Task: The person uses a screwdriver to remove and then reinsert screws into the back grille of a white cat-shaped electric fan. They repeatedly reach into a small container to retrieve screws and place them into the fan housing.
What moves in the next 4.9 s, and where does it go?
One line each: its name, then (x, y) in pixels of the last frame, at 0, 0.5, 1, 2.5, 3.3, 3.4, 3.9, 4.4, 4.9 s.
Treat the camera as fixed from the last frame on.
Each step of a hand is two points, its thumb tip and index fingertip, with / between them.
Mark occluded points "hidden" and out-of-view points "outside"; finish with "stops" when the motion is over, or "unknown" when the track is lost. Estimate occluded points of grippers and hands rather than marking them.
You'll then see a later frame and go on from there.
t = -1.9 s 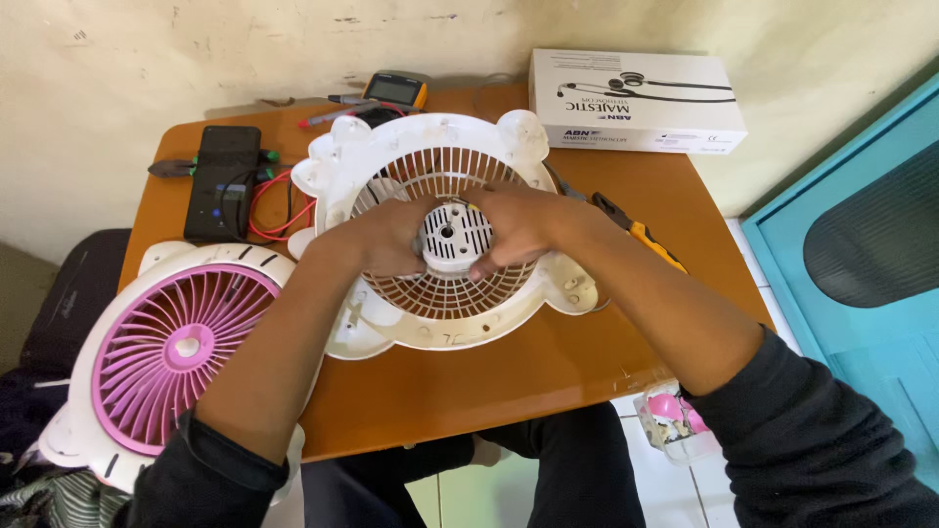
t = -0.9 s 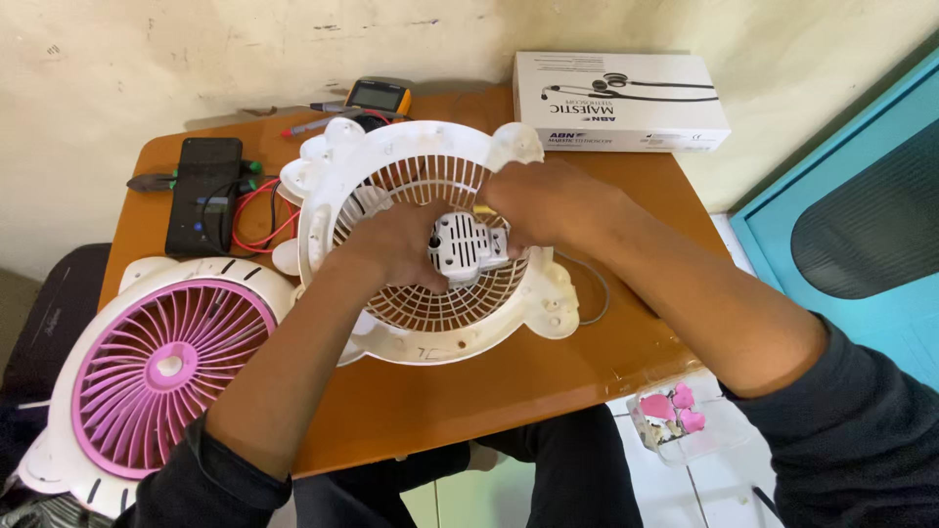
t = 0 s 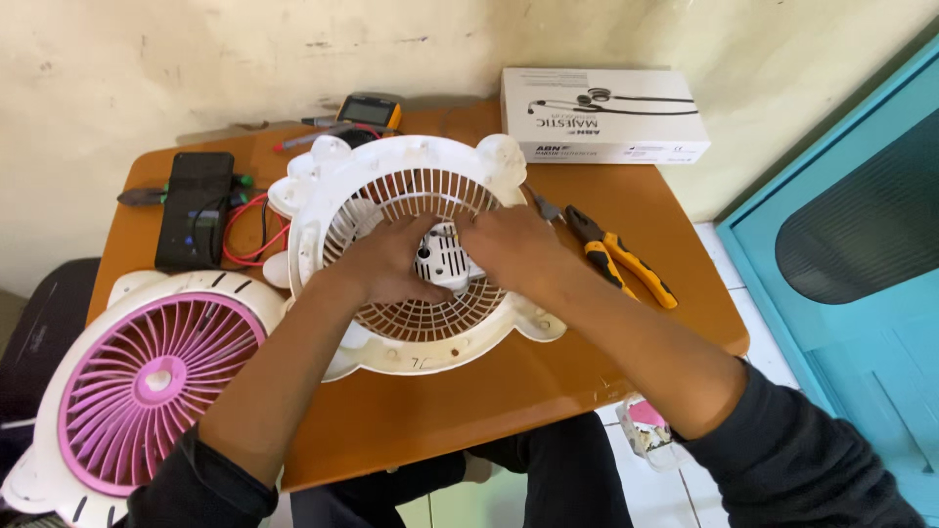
white cat-shaped fan housing with motor: (417, 252) (421, 246) (416, 247) (439, 241) stops
yellow screwdriver with clear handle: (467, 230) (459, 231) (465, 220) (476, 263) (774, 392) (772, 398) (746, 407) (747, 407) (749, 421)
left hand: (442, 304)/(435, 213) (442, 302)/(428, 211) (426, 310)/(415, 191) (449, 283)/(435, 256) (686, 403)/(688, 388) (674, 404)/(687, 388) (676, 405)/(673, 386) (699, 420)/(695, 373) (697, 436)/(683, 414)
right hand: (491, 251)/(476, 224) (496, 267)/(473, 219) (487, 273)/(461, 200) (484, 281)/(477, 244) (790, 396)/(779, 382) (780, 395)/(776, 378) (734, 406)/(740, 397) (736, 402)/(742, 399) (751, 410)/(749, 412)

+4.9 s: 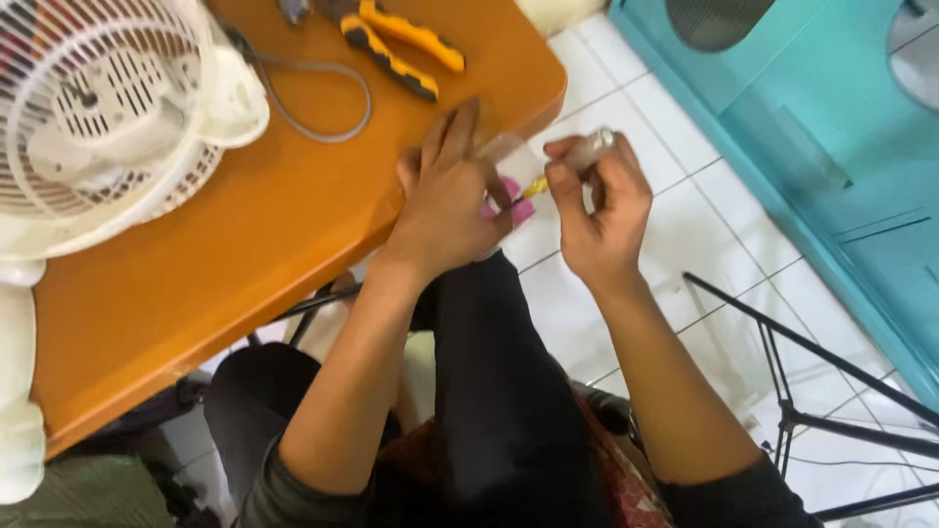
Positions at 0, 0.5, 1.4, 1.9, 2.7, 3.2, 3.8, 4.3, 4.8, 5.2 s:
yellow screwdriver with clear handle: (558, 172) (599, 162) (595, 153) (594, 160) (591, 156) (551, 128) outside outside outside outside
small metal screw: hidden hidden (494, 159) (497, 169) (503, 174) (371, 126) (108, 32) hidden hidden hidden
left hand: (526, 218)/(511, 200) (504, 205)/(497, 183) (486, 178)/(492, 140) (488, 191)/(499, 152) (498, 192)/(501, 170) (488, 176)/(500, 153) (115, 64)/(101, 8) (5, 36)/outside (29, 37)/(17, 17) (45, 57)/(26, 13)
right hand: (554, 156)/(558, 162) (618, 149)/(606, 134) (623, 157)/(601, 142) (617, 166)/(600, 145) (608, 163)/(589, 146) (551, 131)/(544, 116) outside outside outside outside

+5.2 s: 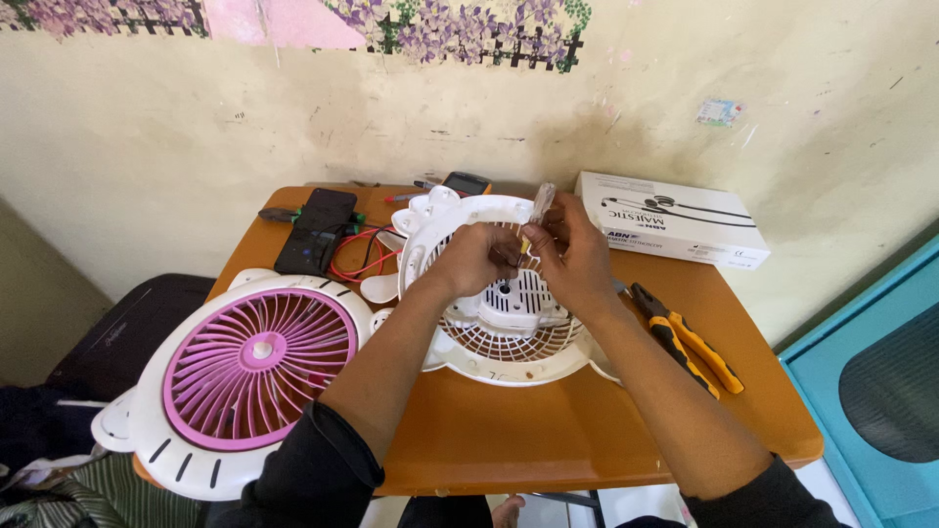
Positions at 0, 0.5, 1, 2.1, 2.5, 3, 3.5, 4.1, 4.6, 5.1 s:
yellow screwdriver with clear handle: (534, 223) (533, 226) (525, 234) (517, 240) (515, 239) (515, 238) (512, 240) (522, 238) stops
left hand: (511, 276)/(519, 258) (504, 273)/(518, 261) (507, 274)/(516, 261) (513, 328)/(515, 280) (512, 328)/(510, 269) stops
right hand: (528, 228)/(543, 199) (529, 229)/(545, 195) (521, 237)/(535, 210) (517, 223)/(511, 196) (514, 212)/(518, 208) (517, 214)/(518, 205) (510, 219)/(511, 207) (516, 215)/(531, 210) (507, 216)/(533, 215) (511, 210)/(539, 214)

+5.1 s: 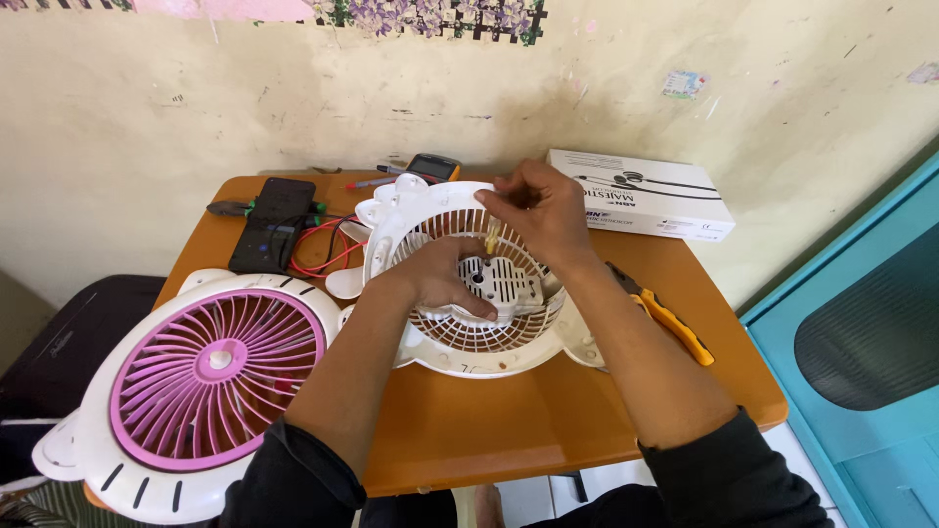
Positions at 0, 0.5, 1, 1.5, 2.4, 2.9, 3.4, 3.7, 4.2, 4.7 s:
yellow screwdriver with clear handle: (494, 226) (496, 227) (488, 230) (495, 232) (498, 230) (494, 239) (480, 240) hidden hidden hidden
right hand: (484, 195)/(513, 199) (493, 205)/(502, 199) (490, 212)/(495, 203) (476, 200)/(512, 202) (499, 228)/(520, 208) (493, 232)/(493, 218) (513, 248)/(505, 243) (504, 250)/(486, 249) (512, 256)/(521, 246) (505, 262)/(510, 247)

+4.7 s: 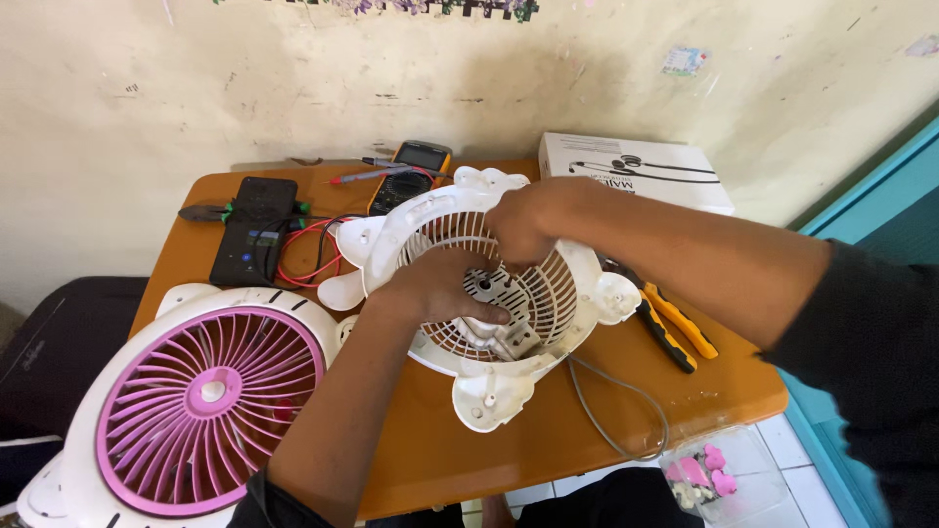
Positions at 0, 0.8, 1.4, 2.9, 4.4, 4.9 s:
white cat-shaped fan housing with motor: (481, 283) (497, 276) (488, 281) (485, 280) (452, 245) (452, 245)
yellow screwdriver with clear handle: hidden hidden (509, 271) hidden (829, 447) (840, 459)
left hand: (500, 325)/(493, 269) (510, 331)/(502, 272) (508, 325)/(501, 270) (513, 334)/(500, 272) (767, 459)/(759, 448) (794, 487)/(781, 473)
right hand: (516, 269)/(518, 249) (511, 267)/(533, 251) (521, 268)/(537, 259) (522, 269)/(536, 260) (863, 448)/(828, 424) (851, 460)/(835, 443)

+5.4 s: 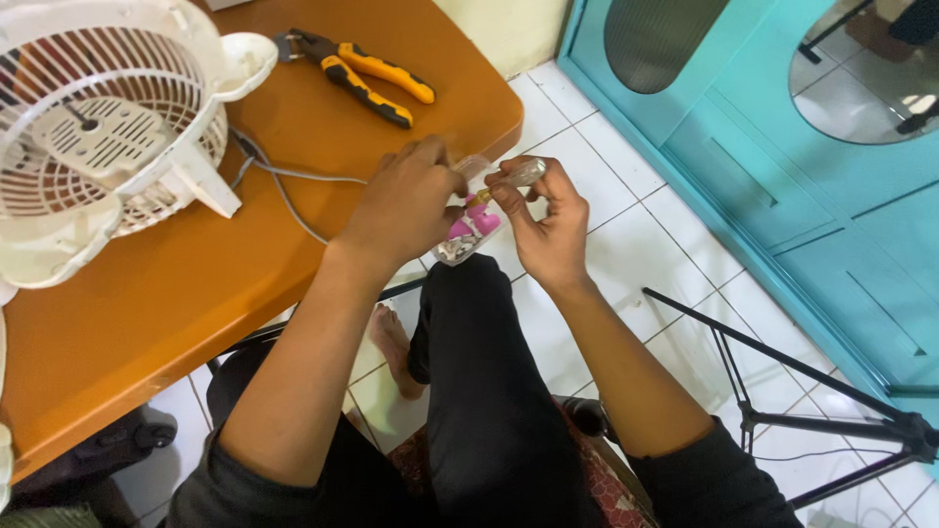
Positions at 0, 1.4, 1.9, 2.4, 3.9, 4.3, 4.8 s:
yellow screwdriver with clear handle: (500, 185) (510, 186) (525, 177) (458, 89) outside outside outside
small metal screw: hidden hidden hidden (368, 162) outside outside outside
left hand: (459, 217)/(460, 199) (450, 224)/(463, 204) (457, 218)/(462, 205) (354, 168)/(350, 155) outside outside outside
right hand: (496, 186)/(509, 171) (511, 179)/(524, 167) (535, 169)/(542, 151) (494, 54)/(470, 30) outside outside outside

